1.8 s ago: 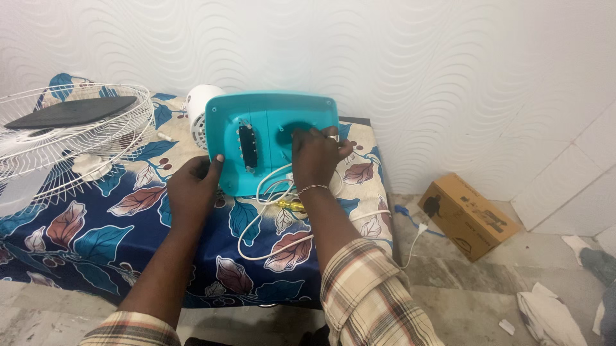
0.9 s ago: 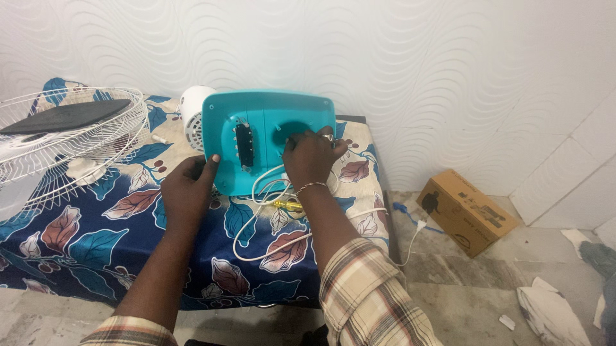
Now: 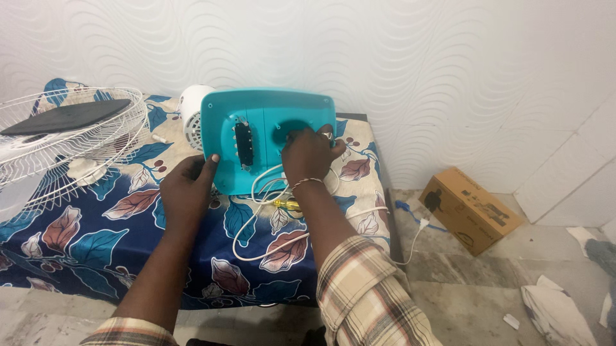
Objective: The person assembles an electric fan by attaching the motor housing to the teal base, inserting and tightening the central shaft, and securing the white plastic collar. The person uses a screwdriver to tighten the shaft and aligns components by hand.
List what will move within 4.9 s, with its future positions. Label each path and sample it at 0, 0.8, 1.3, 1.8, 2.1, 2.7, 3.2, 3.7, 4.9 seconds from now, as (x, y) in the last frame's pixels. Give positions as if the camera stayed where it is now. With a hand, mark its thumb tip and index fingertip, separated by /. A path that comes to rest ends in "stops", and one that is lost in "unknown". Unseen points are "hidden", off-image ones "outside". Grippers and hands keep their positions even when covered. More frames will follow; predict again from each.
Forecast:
teal fan base: (267, 136) (261, 139) (261, 140) (261, 140) (260, 140) (260, 140) (262, 140) (264, 139) (343, 131)
black switch block with white buttons: (244, 143) (238, 147) (238, 147) (238, 147) (237, 147) (238, 148) (238, 147) (239, 146) (340, 149)
left hand: (215, 159)/(211, 163) (211, 159)/(205, 163) (211, 160)/(203, 165) (210, 160)/(203, 164) (209, 159)/(204, 164) (210, 161)/(202, 165) (209, 160)/(202, 165) (210, 159)/(204, 160) (280, 135)/(291, 124)
right hand: (292, 138)/(292, 140) (287, 143)/(289, 138) (290, 146)/(288, 150) (291, 143)/(287, 143) (286, 145)/(290, 146) (295, 147)/(291, 144) (282, 155)/(281, 151) (286, 155)/(294, 150) (346, 123)/(357, 110)

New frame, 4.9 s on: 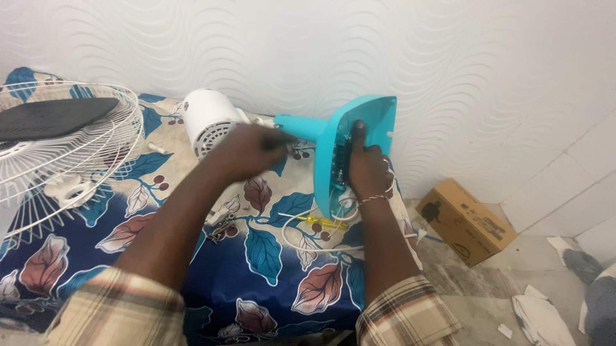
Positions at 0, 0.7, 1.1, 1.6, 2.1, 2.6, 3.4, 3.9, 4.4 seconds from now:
teal fan base: (345, 144) (345, 149) (353, 150) (373, 152) (386, 158) (398, 162) (387, 156) (378, 157) (368, 152)
white motor housing: (212, 117) (203, 114) (169, 118) (185, 122) (194, 111) stops
round white vented motor cover: (214, 140) (200, 143) (157, 149) (178, 151) (202, 151) stops
white plastic neck bracket: hidden (262, 119) (238, 116) (260, 134) (264, 142) stops
black switch block with white buttons: (340, 163) (348, 169) (356, 172) (366, 176) (386, 186) (404, 188) (394, 188) hidden hidden
left hand: (282, 154)/(294, 140) (253, 129)/(251, 130) (206, 113)/(209, 116) (241, 137)/(248, 120) (253, 118)/(253, 102) (266, 115)/(268, 114) (257, 95)/(268, 106) (232, 87)/(234, 90) (223, 91)/(219, 92)
right hand: (350, 138)/(360, 122) (368, 135)/(362, 141) (376, 132)/(364, 139) (398, 132)/(379, 138) (405, 123)/(384, 131) (402, 125)/(381, 133) (401, 125)/(380, 134) (394, 122)/(374, 132) (390, 109)/(367, 121)

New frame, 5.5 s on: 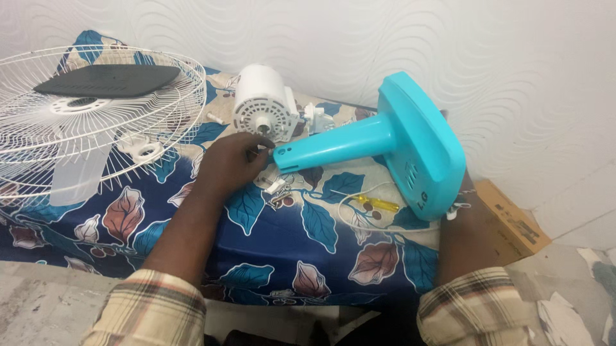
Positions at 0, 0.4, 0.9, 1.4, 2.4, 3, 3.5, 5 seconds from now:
white motor housing: (264, 92) (264, 92) (264, 92) (264, 92) (261, 88) (262, 83) (262, 83) (254, 82)
left hand: (268, 154)/(271, 146) (267, 154)/(268, 147) (265, 156)/(266, 147) (254, 141)/(259, 131) (265, 136)/(239, 92) (256, 86)/(262, 78) (252, 86)/(261, 76) (264, 135)/(227, 105)
right hand: (443, 97)/(399, 108) (485, 133)/(446, 137) (539, 112)/(494, 134) (318, 142)/(322, 164) (284, 121)/(292, 99) (273, 115)/(268, 88) (272, 114)/(266, 94) (278, 108)/(275, 97)

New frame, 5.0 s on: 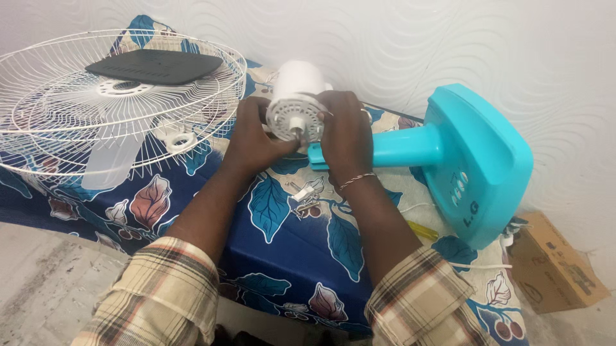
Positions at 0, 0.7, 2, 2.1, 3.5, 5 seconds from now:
white motor housing: (299, 85) (302, 86) (297, 95) (295, 94) (294, 94) (294, 99)
round white vented motor cover: (296, 118) (292, 123) (280, 118) (278, 117) (279, 126) (189, 97)
metal fan motor with shaft: (296, 133) (292, 138) hidden hidden hidden (284, 114)
left hand: (301, 140)/(269, 105) (294, 140)/(274, 112) (283, 131)/(263, 99) (279, 131)/(258, 101) (272, 127)/(269, 111) (296, 167)/(301, 154)
right hand: (320, 114)/(320, 102) (321, 116)/(316, 104) (342, 129)/(351, 110) (342, 130)/(353, 106) (341, 128)/(348, 120) (335, 142)/(343, 133)

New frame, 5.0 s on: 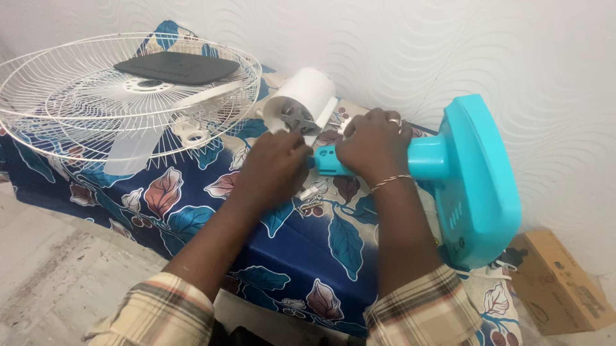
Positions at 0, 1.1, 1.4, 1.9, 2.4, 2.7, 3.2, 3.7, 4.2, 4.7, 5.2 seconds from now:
teal fan base: (462, 175) (478, 170) (472, 169) (456, 162) stops
white plastic neck bracket: (346, 126) (346, 126) (346, 126) (346, 126) (351, 135) (353, 134) (366, 135) (290, 131) (257, 128) (266, 137) (236, 156)
left hand: (303, 166)/(308, 153) (293, 145)/(292, 139) (293, 155)/(293, 131) (293, 158)/(294, 132) (292, 156)/(293, 135) (287, 147)/(294, 132) (286, 147)/(293, 132) (294, 145)/(282, 116) (251, 134)/(252, 123) (273, 137)/(267, 121) (306, 160)/(304, 152)
right hand: (341, 144)/(350, 136) (357, 131)/(371, 108) (367, 122)/(377, 107) (366, 125)/(363, 121) (344, 144)/(355, 123) (344, 146)/(357, 129) (371, 140)/(376, 132) (299, 141)/(306, 124) (319, 137)/(312, 124) (335, 125)/(341, 118) (320, 135)/(332, 123)

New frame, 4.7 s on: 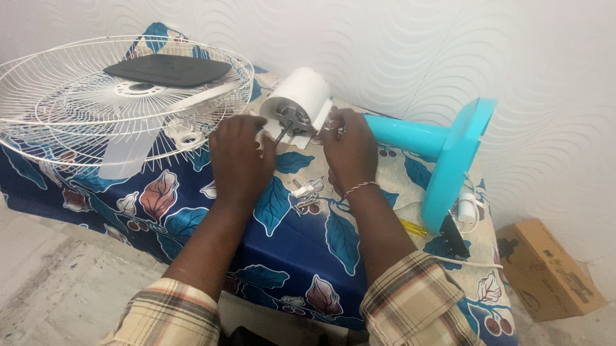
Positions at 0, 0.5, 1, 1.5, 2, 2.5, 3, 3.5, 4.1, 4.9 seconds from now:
white motor housing: (298, 99) (298, 99) (298, 99) (298, 99) (298, 99) (298, 99) (298, 99) (318, 97) (308, 47) (160, 40)
white plastic neck bracket: (261, 137) (231, 157) stops
metal fan motor with shaft: (293, 119) (294, 122) (296, 129) (296, 134) (293, 134) (293, 132) (300, 130) (313, 148) (332, 145) (332, 143)
left hand: (268, 138)/(261, 122) (301, 160)/(298, 152) (302, 170)/(299, 164) (300, 167)/(294, 164) (292, 153)/(286, 152) (284, 145)/(279, 132) (250, 125)/(256, 119) (290, 128)/(283, 119) (269, 71)/(268, 64) (163, 58)/(131, 23)
right hand: (328, 124)/(334, 118) (313, 134)/(325, 123) (321, 130)/(326, 119) (314, 149)/(332, 141) (299, 157)/(329, 116) (300, 149)/(318, 135) (310, 129)/(330, 130) (340, 116)/(346, 139) (377, 106)/(365, 121) (383, 102)/(365, 110)

